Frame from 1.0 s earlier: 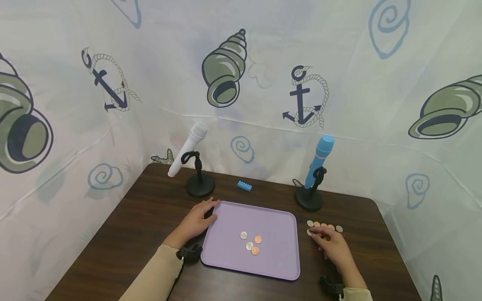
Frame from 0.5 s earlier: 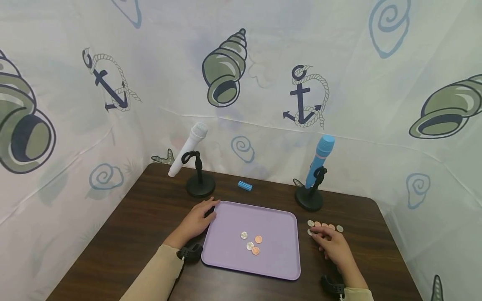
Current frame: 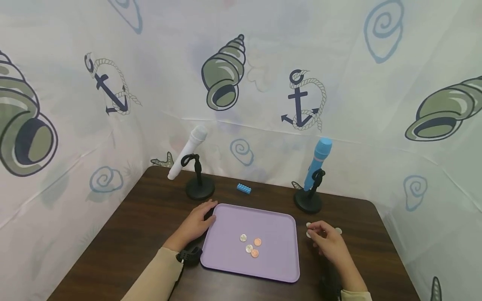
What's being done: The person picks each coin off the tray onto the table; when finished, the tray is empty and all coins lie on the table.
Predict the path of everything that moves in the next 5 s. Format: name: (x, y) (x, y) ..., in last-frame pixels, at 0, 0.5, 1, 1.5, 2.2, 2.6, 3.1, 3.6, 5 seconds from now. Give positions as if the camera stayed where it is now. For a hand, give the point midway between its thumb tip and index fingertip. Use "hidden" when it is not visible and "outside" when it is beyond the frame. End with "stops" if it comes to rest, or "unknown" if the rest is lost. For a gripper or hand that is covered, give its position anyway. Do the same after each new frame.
copper coin: (258, 242) (258, 242) (258, 242) (257, 241) (259, 239) (266, 237) (295, 230) (315, 233) (316, 235)
right hand: (301, 229) (264, 240) (252, 241) (250, 241) (253, 240) (261, 236) (289, 229) (310, 232) (311, 235)

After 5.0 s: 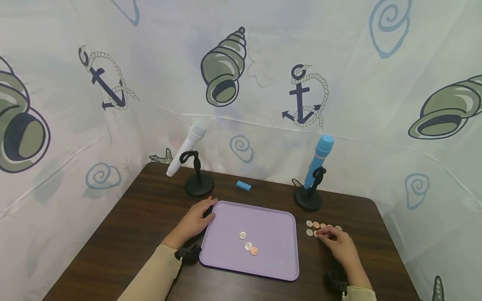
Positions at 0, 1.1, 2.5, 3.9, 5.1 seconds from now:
copper coin: (254, 251) (254, 251) hidden (292, 234) (324, 235)
right hand: (311, 233) (259, 234) (245, 247) (285, 233) (319, 233)

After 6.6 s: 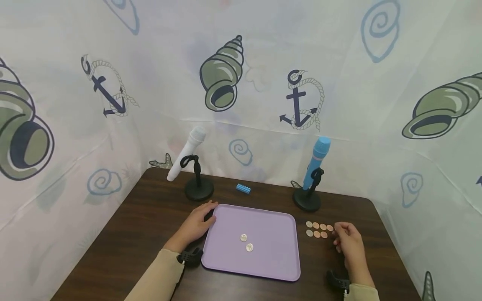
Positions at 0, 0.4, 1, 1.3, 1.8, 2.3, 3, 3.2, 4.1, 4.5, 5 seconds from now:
silver coin: (249, 247) (249, 247) (249, 247) hidden hidden hidden (265, 235) (270, 237) (322, 228) (335, 236) (331, 236)
right hand: (327, 224) (286, 220) (244, 242) (242, 246) (243, 246) (245, 246) (259, 236) (265, 235) (316, 227) (327, 233) (325, 235)

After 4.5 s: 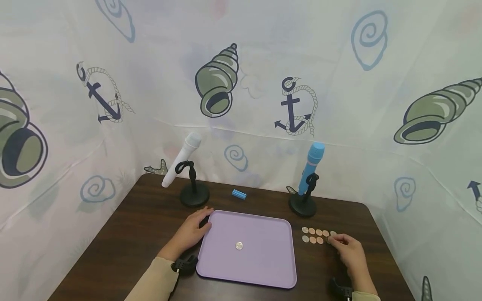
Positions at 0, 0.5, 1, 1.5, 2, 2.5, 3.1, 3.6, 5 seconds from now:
silver coin: (239, 246) (239, 246) (239, 246) (239, 246) (239, 246) (239, 246) (241, 250) (241, 249) (291, 232)
right hand: (322, 238) (321, 240) (327, 236) (320, 231) (258, 241) (238, 242) (237, 252) (237, 250) (287, 231)

